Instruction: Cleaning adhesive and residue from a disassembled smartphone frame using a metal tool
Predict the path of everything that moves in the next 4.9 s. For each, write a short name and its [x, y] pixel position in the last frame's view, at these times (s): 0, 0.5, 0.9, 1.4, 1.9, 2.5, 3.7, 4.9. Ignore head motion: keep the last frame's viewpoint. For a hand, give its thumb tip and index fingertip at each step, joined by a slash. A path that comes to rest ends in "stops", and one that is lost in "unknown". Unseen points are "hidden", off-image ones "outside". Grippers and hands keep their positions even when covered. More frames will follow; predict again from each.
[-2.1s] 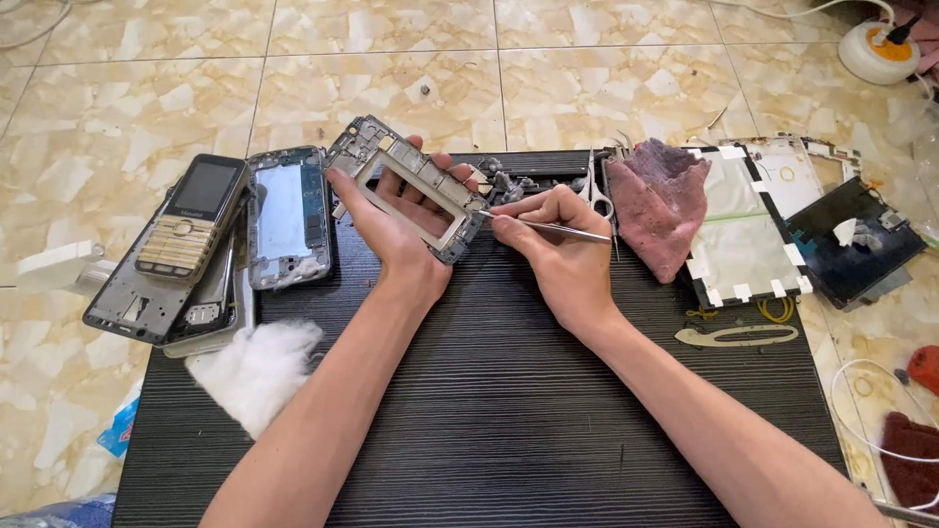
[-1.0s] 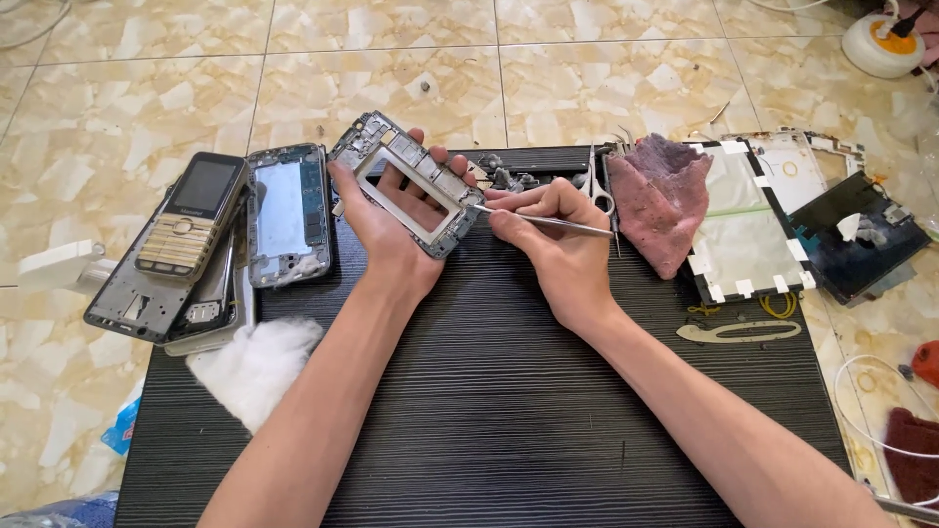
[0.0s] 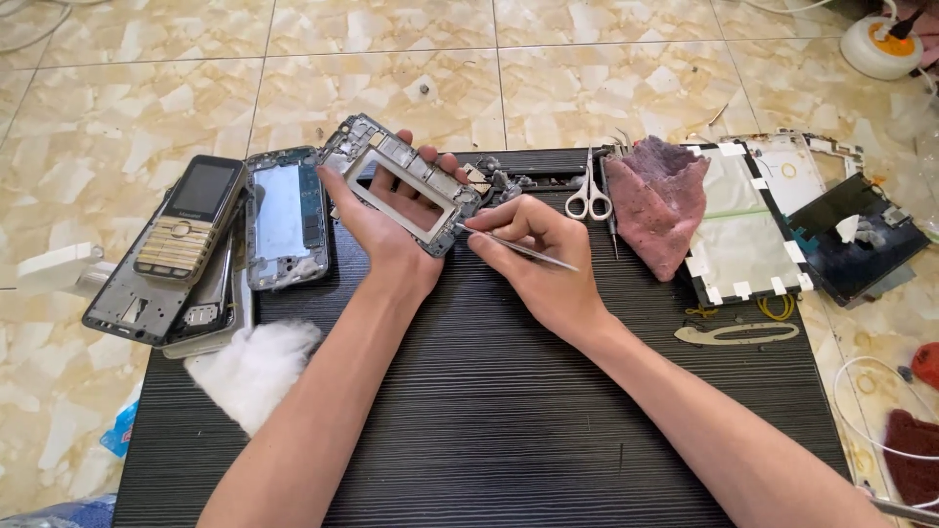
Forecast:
gray smartphone midframe: [401, 185] [400, 184] [401, 179] [408, 169] [436, 184] [426, 189] [420, 212] [423, 212]
metal tweezers: [519, 248] [529, 234] [526, 241] [542, 224] [579, 199] [562, 204] [547, 223] [564, 191]
left hand: [320, 167]/[407, 134] [319, 165]/[410, 133] [323, 154]/[417, 126] [353, 144]/[409, 119] [366, 160]/[357, 148] [473, 224]/[444, 166] [469, 220]/[440, 185] [473, 227]/[442, 189]
right hand: [469, 238]/[497, 248] [483, 225]/[506, 239] [471, 238]/[496, 248] [491, 221]/[517, 229] [531, 188]/[556, 197] [514, 198]/[541, 206] [505, 206]/[527, 220] [511, 196]/[524, 195]

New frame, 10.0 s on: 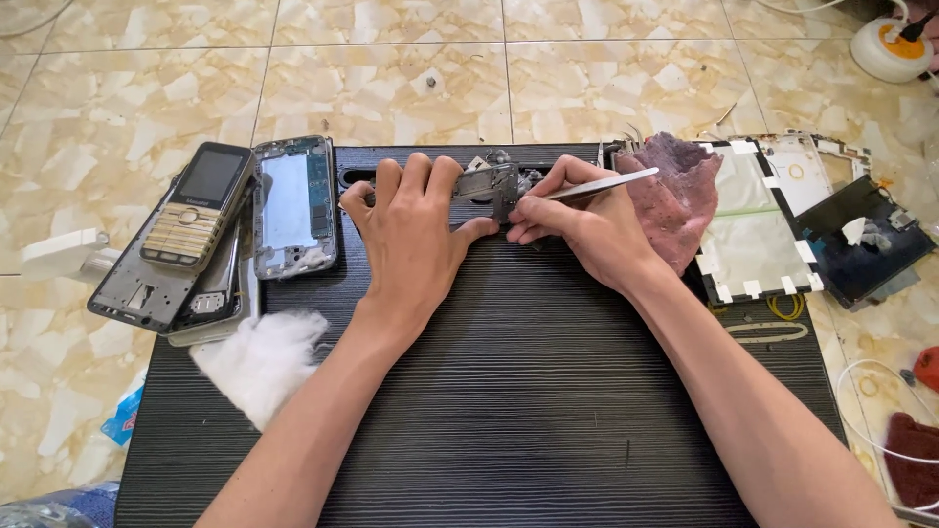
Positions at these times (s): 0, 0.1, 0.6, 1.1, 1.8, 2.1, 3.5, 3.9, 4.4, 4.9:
left hand: [486, 228]/[457, 184] [486, 225]/[456, 181] [496, 222]/[452, 172] [496, 222]/[460, 161] [490, 224]/[468, 162] stops

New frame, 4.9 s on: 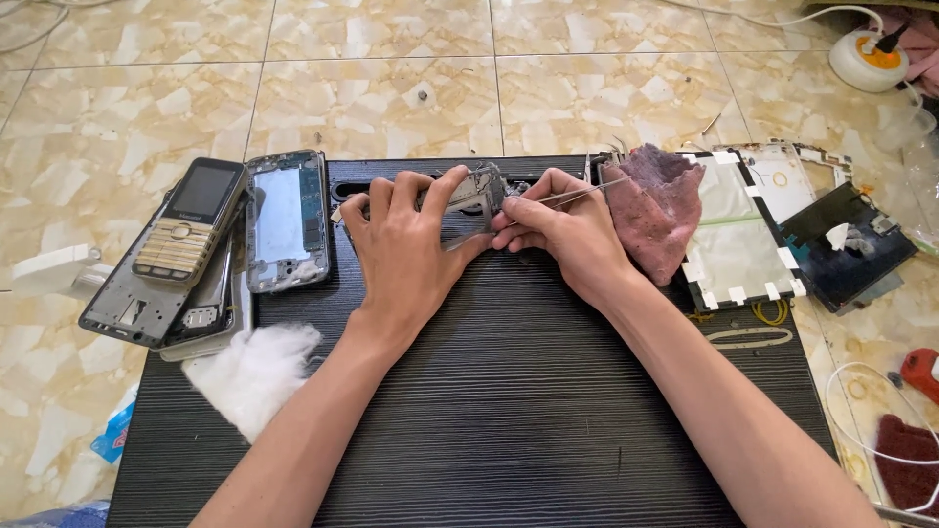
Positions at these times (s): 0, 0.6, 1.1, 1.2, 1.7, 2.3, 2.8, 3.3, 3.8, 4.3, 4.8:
metal tweezers: [563, 195] [563, 194] [561, 203] [562, 203] [562, 208] [562, 211] [564, 209] [558, 215] [559, 213] [562, 208] [557, 217]
right hand: [503, 201]/[514, 204] [503, 201]/[515, 206] [498, 210]/[511, 218] [501, 208]/[514, 216] [502, 210]/[514, 219] stops

